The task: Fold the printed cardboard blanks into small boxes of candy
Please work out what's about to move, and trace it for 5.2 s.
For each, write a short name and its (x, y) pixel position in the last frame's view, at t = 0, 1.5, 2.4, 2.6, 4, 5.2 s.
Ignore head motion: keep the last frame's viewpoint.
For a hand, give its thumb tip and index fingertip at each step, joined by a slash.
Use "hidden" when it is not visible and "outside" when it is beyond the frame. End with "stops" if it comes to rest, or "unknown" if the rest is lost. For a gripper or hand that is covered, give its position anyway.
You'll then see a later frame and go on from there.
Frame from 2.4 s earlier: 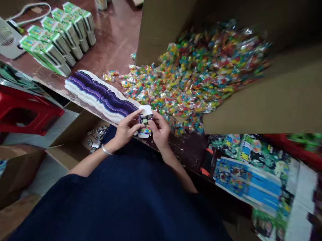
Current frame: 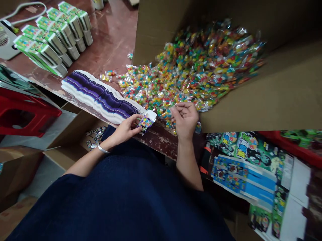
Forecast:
small purple printed candy box: hidden hidden (139, 121) (141, 121) (140, 121) (141, 129)
left hand: (142, 129)/(143, 121) (145, 128)/(144, 114) (110, 127)/(114, 119) (135, 126)/(139, 115) (142, 120)/(140, 119) (142, 126)/(136, 119)
right hand: (171, 107)/(176, 108) (148, 115)/(152, 117) (151, 116)/(149, 115) (149, 117)/(147, 115) (144, 123)/(146, 121) (143, 118)/(148, 119)

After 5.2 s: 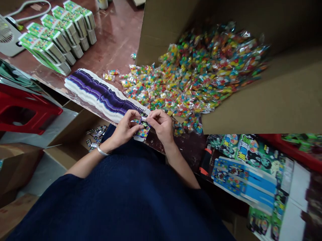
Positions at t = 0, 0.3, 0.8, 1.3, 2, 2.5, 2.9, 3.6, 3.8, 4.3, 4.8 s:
small purple printed candy box: (143, 129) (145, 128) (144, 131) (148, 128) (147, 120) (149, 119) (148, 125) (148, 124) (147, 124) (146, 125) (142, 126)
left hand: (145, 126)/(139, 118) (144, 128)/(141, 117) (145, 128)/(145, 120) (144, 128)/(143, 116) (145, 125)/(143, 121) (148, 125)/(144, 111) (150, 128)/(145, 118) (145, 130)/(146, 113) (144, 128)/(148, 112) (143, 127)/(146, 113) (138, 128)/(142, 119)
right hand: (147, 118)/(151, 119) (147, 116)/(151, 119) (148, 123)/(148, 124) (166, 115)/(170, 111) (175, 109)/(176, 108) (155, 115)/(155, 109) (152, 119)/(153, 119) (150, 114)/(154, 118) (151, 113)/(153, 118) (149, 118)/(150, 119) (147, 124)/(146, 121)

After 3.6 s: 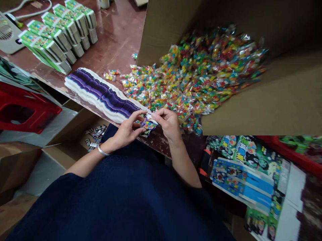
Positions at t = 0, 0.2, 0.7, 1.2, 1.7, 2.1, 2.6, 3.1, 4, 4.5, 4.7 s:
small purple printed candy box: hidden hidden hidden hidden (142, 119) (142, 119) (151, 123) (144, 130) (145, 122) (143, 128) (142, 128)
left hand: (145, 130)/(147, 113) (145, 128)/(148, 112) (144, 128)/(147, 113) (138, 129)/(142, 120) (131, 126)/(136, 116) (135, 123)/(139, 112) (147, 129)/(142, 130) (145, 135)/(150, 126) (145, 125)/(144, 114) (147, 125)/(138, 115) (144, 125)/(137, 116)
right hand: (151, 114)/(154, 118) (152, 114)/(153, 118) (149, 118)/(151, 119) (147, 125)/(146, 121) (150, 114)/(150, 110) (150, 114)/(150, 111) (159, 115)/(159, 118) (146, 130)/(148, 124) (149, 120)/(149, 113) (148, 117)/(151, 116) (145, 116)/(149, 117)

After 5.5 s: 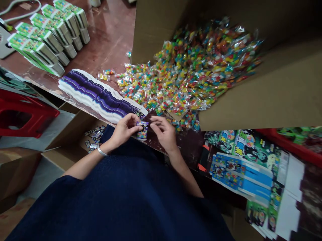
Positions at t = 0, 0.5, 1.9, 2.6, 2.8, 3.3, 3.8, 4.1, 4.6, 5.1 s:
small purple printed candy box: (143, 130) (145, 119) (143, 125) (143, 123) (141, 123) hidden hidden hidden hidden hidden
small purple printed candy box: hidden hidden hidden hidden hidden (137, 119) (139, 119) (143, 121) (138, 125) (142, 120)
left hand: (143, 127)/(138, 123) (141, 127)/(143, 116) (145, 127)/(140, 118) (141, 128)/(142, 113) (140, 126)/(142, 114) (98, 129)/(105, 125) (133, 123)/(135, 113) (137, 122)/(136, 122) (138, 128)/(144, 121) (142, 120)/(139, 118)
right hand: (153, 123)/(153, 119) (163, 122)/(167, 121) (149, 117)/(151, 116) (145, 113)/(148, 117) (144, 115)/(145, 119) (149, 114)/(147, 113) (146, 115)/(146, 114) (152, 114)/(154, 116) (143, 126)/(143, 116) (143, 121)/(145, 119)

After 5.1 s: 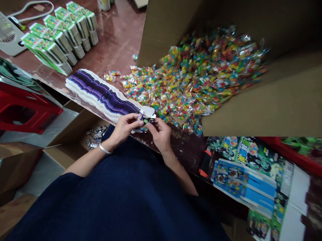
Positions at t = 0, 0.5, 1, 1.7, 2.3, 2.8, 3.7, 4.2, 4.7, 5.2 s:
small purple printed candy box: (145, 121) (145, 126) (143, 129) (142, 129) (144, 118) (151, 124) (147, 125) (146, 124) (145, 124) hidden
clear packet of colorful candy: hidden hidden hidden hidden (167, 120) (160, 117) hidden hidden hidden hidden
left hand: (145, 122)/(143, 119) (146, 129)/(145, 118) (144, 127)/(139, 118) (143, 128)/(144, 118) (141, 124)/(139, 112) (146, 130)/(146, 124) (148, 129)/(147, 118) (146, 126)/(140, 115) (145, 127)/(146, 114) (104, 129)/(111, 123)
right hand: (146, 123)/(148, 120) (150, 121)/(149, 119) (148, 118)/(151, 120) (146, 124)/(147, 123) (164, 122)/(165, 120) (164, 116)/(164, 116) (150, 122)/(151, 119) (149, 117)/(152, 119) (149, 117)/(150, 121) (153, 116)/(151, 115)

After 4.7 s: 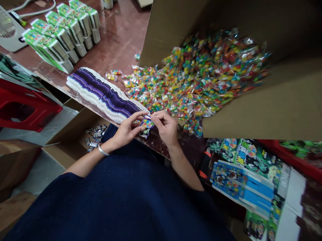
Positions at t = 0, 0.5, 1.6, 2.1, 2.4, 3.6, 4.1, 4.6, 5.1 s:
small purple printed candy box: hidden (141, 120) (146, 124) (146, 122) (148, 119) (146, 127) (144, 134) (147, 118) (152, 124)
clear packet of colorful candy: hidden hidden hidden hidden hidden hidden hidden (168, 117) (159, 122)
left hand: (146, 128)/(148, 114) (105, 129)/(112, 123) (144, 128)/(149, 122) (147, 126)/(149, 123) (146, 121)/(143, 116) (144, 127)/(145, 114) (145, 132)/(143, 128) (143, 128)/(143, 119) (145, 128)/(150, 122)
right hand: (151, 117)/(152, 121) (154, 117)/(152, 115) (158, 120)/(160, 111) (153, 123)/(158, 118) (151, 120)/(150, 121) (149, 115)/(152, 118) (145, 127)/(146, 129) (164, 118)/(167, 115) (163, 121)/(163, 119)

